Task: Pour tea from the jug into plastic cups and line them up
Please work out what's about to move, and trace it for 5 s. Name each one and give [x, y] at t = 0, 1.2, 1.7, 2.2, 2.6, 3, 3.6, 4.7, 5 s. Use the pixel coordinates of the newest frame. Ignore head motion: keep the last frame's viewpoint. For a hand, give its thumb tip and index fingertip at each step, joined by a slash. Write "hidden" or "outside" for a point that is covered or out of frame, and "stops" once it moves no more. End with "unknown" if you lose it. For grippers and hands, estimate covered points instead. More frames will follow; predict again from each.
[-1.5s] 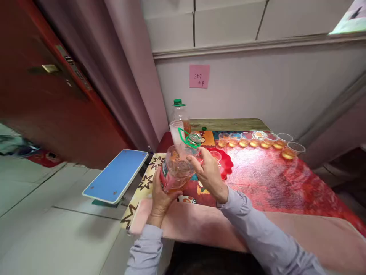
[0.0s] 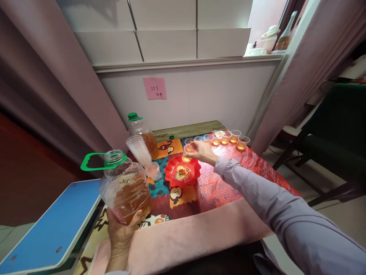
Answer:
open tea jug with pink label and green handle: [126, 191] [123, 193] [123, 193] [126, 192] [127, 191] [131, 190] [133, 191] [142, 187] [144, 187]
clear plastic cup: [188, 152] [231, 142] [231, 143] stops
clear plastic cup: [153, 171] [153, 171] [153, 171] [153, 171] [153, 171] [155, 173] [154, 164] [179, 170] [180, 166]
right hand: [185, 154]/[190, 147] [227, 142]/[232, 133] [229, 142]/[232, 132] [227, 140]/[231, 133] [196, 151]/[196, 152] [155, 175]/[154, 177] [156, 168]/[157, 167] [175, 177]/[176, 166] [156, 181]/[160, 161]

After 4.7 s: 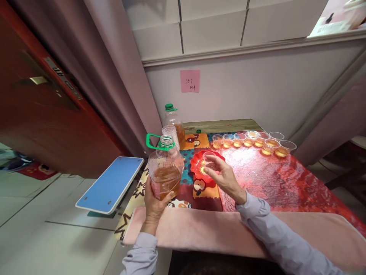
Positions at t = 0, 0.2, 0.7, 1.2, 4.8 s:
open tea jug with pink label and green handle: [172, 170] [174, 170] [182, 173] [181, 173] [170, 176]
right hand: [203, 167]/[204, 157] [187, 167]/[191, 150] [199, 161]/[199, 154] [203, 159]/[199, 152] unknown

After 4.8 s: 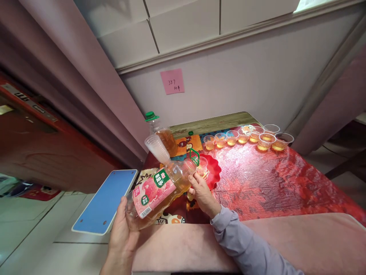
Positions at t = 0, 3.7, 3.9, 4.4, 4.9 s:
open tea jug with pink label and green handle: [160, 191] [159, 192] [160, 191] [163, 190] [144, 196]
left hand: [129, 197]/[139, 190] [128, 198]/[137, 187] [132, 200]/[139, 188] [146, 202]/[152, 194] [154, 213]/[145, 199]

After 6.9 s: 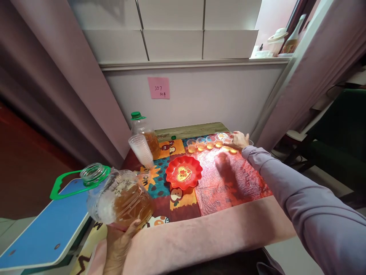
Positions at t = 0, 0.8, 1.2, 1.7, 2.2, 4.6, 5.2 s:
open tea jug with pink label and green handle: [120, 199] [122, 201] [123, 202] [126, 202] [125, 200] [149, 190] [137, 194]
clear plastic cup: [143, 179] [143, 179] [143, 179] [157, 173] [169, 169] [184, 169] [184, 169]
right hand: [223, 142]/[229, 141] [221, 144]/[226, 140] [188, 149]/[188, 146] unknown

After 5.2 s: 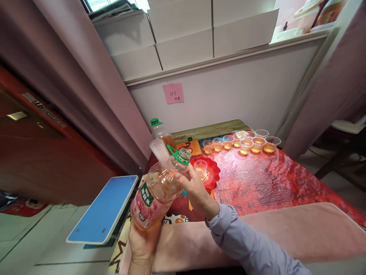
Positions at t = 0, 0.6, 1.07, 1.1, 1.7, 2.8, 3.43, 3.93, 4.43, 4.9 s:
left hand: [137, 203]/[151, 192] [122, 211]/[136, 200] [130, 206]/[135, 196] [131, 206]/[135, 196] [134, 200]/[138, 192] [135, 195]/[140, 186] [135, 194]/[138, 186] [135, 194]/[139, 186] [134, 194]/[137, 186] [133, 194]/[136, 187]
right hand: [171, 175]/[173, 164] [180, 177]/[175, 168] [186, 174]/[180, 168] [186, 174]/[180, 168] [189, 172]/[182, 169] stops

